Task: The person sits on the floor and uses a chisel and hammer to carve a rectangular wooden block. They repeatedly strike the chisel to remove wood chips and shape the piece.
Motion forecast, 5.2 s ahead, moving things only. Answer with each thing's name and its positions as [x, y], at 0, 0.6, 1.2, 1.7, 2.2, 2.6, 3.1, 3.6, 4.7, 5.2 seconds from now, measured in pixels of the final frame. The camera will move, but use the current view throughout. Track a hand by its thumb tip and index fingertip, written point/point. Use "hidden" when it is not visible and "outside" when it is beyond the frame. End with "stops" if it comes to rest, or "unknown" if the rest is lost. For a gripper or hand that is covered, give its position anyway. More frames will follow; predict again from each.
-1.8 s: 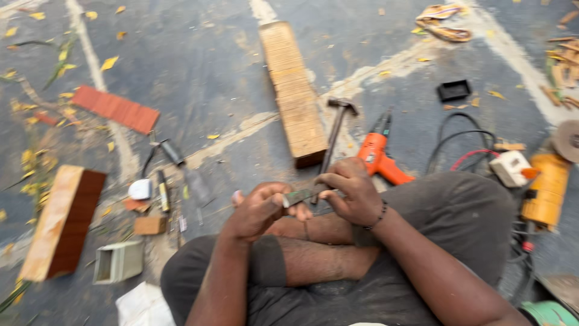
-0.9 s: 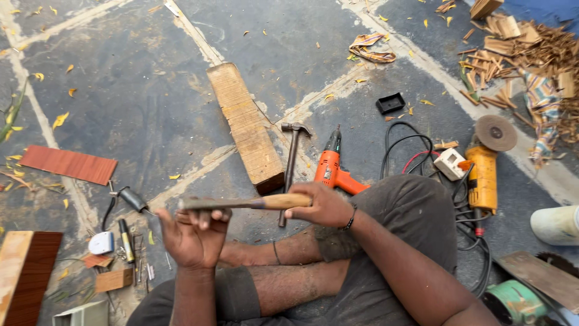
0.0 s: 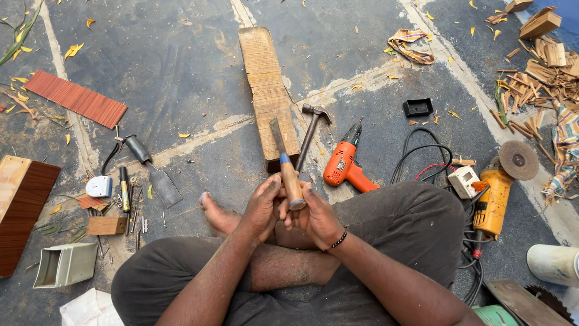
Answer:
wooden-handled chisel with blue band: [285, 161] [282, 167] [280, 170] [281, 166] [278, 157] [262, 153] [265, 158] [270, 158] [251, 160] [244, 157]
claw hammer: [308, 140] [308, 140] [303, 150] [312, 149] [333, 126] [387, 154] [309, 141] [303, 142] [280, 177] [280, 177]
rough rectangular wooden block: [269, 97] [269, 97] [269, 97] [269, 97] [269, 97] [269, 97] [269, 97] [269, 97] [259, 102] [252, 108]
left hand: [275, 176]/[296, 176] [287, 183]/[292, 180] [290, 185]/[285, 182] [288, 177]/[288, 180] [285, 169]/[284, 169] [276, 163]/[272, 163] [281, 165]/[275, 168] [282, 163]/[281, 164] [267, 167]/[261, 166] [262, 167]/[250, 165]
right hand: [310, 183]/[285, 191] [297, 191]/[290, 194] [283, 189]/[286, 191] [299, 169]/[299, 167] [332, 144]/[330, 144] [337, 156]/[331, 169] [320, 154]/[323, 164] [312, 164]/[323, 144] [274, 144]/[287, 105] [280, 141]/[294, 104]

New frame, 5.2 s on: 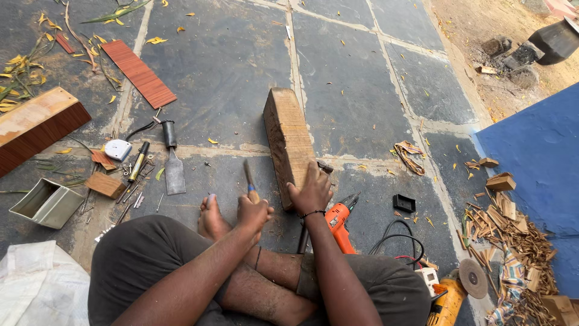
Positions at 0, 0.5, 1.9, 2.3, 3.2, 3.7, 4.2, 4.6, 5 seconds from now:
wooden-handled chisel with blue band: [252, 187] [217, 169] [232, 164] [235, 162] [240, 169] [216, 170] [215, 171] [235, 176] [237, 187]
claw hammer: [310, 208] [310, 208] [310, 208] [310, 208] [310, 208] [310, 208] [310, 208] [348, 214] [382, 208]
rough rectangular wooden block: [290, 148] [272, 155] [255, 163] [239, 176] [262, 188] stops
orange electric drill: [338, 220] [338, 220] [338, 220] [338, 220] [338, 220] [350, 226] [397, 235] stops
left hand: [264, 202]/[253, 197] [238, 175]/[229, 175] [247, 180]/[232, 172] [249, 179]/[235, 172] [249, 174]/[263, 173] [234, 166]/[220, 151] [230, 161]/[215, 154] [247, 173]/[237, 158] [248, 183]/[244, 172]
right hand: [289, 186]/[314, 161] [275, 208]/[276, 181] [265, 205]/[290, 166] [268, 224]/[282, 176] [299, 184]/[305, 174] [329, 205]/[329, 202] [329, 212]/[335, 207] [317, 217]/[331, 207] [335, 186]/[341, 187]

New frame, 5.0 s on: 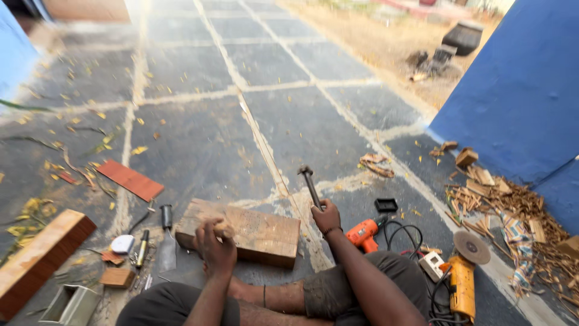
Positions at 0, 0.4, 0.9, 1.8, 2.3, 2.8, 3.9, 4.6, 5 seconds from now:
wooden-handled chisel with blue band: [218, 232] [246, 234] [269, 246] [268, 257] [266, 258] [262, 259] [235, 273] [245, 252] [250, 254]
claw hammer: [317, 201] [347, 231] [394, 285] [364, 258] [318, 265] [313, 275] [116, 324] [199, 269] [305, 261]
rough rectangular wooden block: [240, 233] [240, 233] [240, 233] [240, 233] [240, 233] [240, 233] [240, 233] [240, 233] [167, 243]
left hand: [227, 225]/[220, 217] [253, 235]/[256, 223] [276, 240]/[278, 233] [260, 261]/[267, 250] unknown
right hand: [312, 205]/[318, 204] [312, 194]/[310, 197] [307, 205]/[302, 206] [296, 253]/[289, 263] [283, 291]/[280, 291] [289, 293]/[284, 279] [247, 285]/[246, 272] [247, 275]/[249, 257] [253, 283]/[258, 260]

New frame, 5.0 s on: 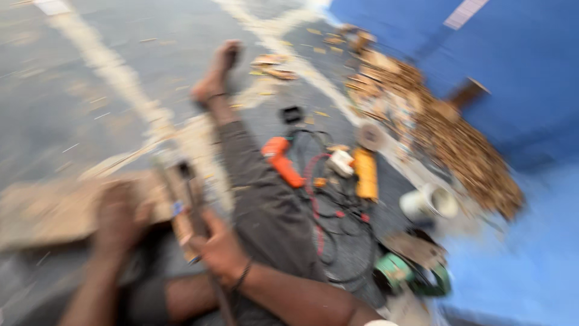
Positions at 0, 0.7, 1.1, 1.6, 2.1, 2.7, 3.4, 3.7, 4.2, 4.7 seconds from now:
wooden-handled chisel with blue band: [177, 210] [188, 205] [202, 201] [189, 213] [176, 201] [131, 150] [145, 164] [155, 166] [157, 160] [137, 149]
claw hammer: [206, 237] [199, 208] [221, 233] [215, 235] [202, 226] [228, 188] [221, 202] [221, 198] [250, 133] [243, 151]
rough rectangular wooden block: [81, 210] [158, 192] [147, 212] [135, 214] stops
left hand: [147, 203]/[130, 184] [167, 193]/[147, 173] [150, 201]/[133, 173] [182, 217]/[198, 189] [175, 206]/[185, 189] [154, 150]/[143, 154] [166, 164]/[156, 170] [175, 165]/[166, 167] [181, 163]/[170, 168] [158, 145]/[151, 143]
right hand: [186, 238]/[189, 213] [189, 232]/[189, 215] [202, 223]/[203, 203] [197, 222]/[195, 208] [193, 210]/[189, 203] [214, 194]/[211, 197] [207, 207]/[207, 221] [208, 202]/[212, 208] [224, 144]/[229, 164] [219, 155]/[225, 174]

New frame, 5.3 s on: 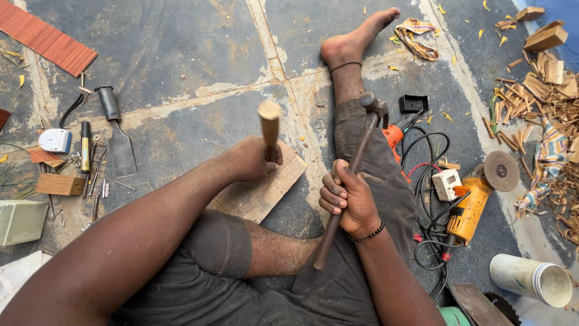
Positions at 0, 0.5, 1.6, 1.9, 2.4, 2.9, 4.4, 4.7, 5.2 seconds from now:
wooden-handled chisel with blue band: [271, 136] [251, 129] [265, 141] [273, 142] [266, 138] [254, 135] [273, 137] stops
claw hammer: [351, 177] [355, 176] [346, 174] [446, 148] [391, 135] [351, 169] [338, 171] stops
left hand: [276, 166]/[276, 163] [264, 159]/[263, 153] [268, 161]/[269, 156] [267, 156]/[267, 156] [268, 153]/[271, 150] [256, 156]/[262, 150] [266, 157]/[269, 150] stops
right hand: [343, 162]/[342, 181] [347, 161]/[346, 179] [332, 163]/[335, 178] [419, 151]/[399, 162] [363, 143]/[371, 157] [335, 161]/[329, 170] [325, 160]/[319, 167] stops

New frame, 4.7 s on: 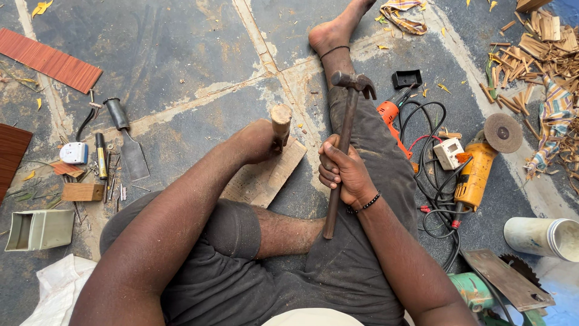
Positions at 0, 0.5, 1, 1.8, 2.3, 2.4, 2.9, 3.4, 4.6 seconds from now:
wooden-handled chisel with blue band: [281, 132] [281, 134] [280, 135] [283, 129] [282, 128] [283, 129] [282, 132] [286, 134] [258, 133]
claw hammer: [343, 152] [342, 152] [342, 153] [341, 153] [341, 153] [341, 153] [373, 132] [377, 123] [328, 171]
right hand: [327, 143]/[323, 152] [328, 143]/[324, 152] [326, 144]/[323, 153] [326, 143]/[322, 151] [326, 142]/[323, 151] [326, 143]/[323, 151] [352, 132]/[345, 138] [376, 108]/[385, 118] [311, 162]/[315, 169]

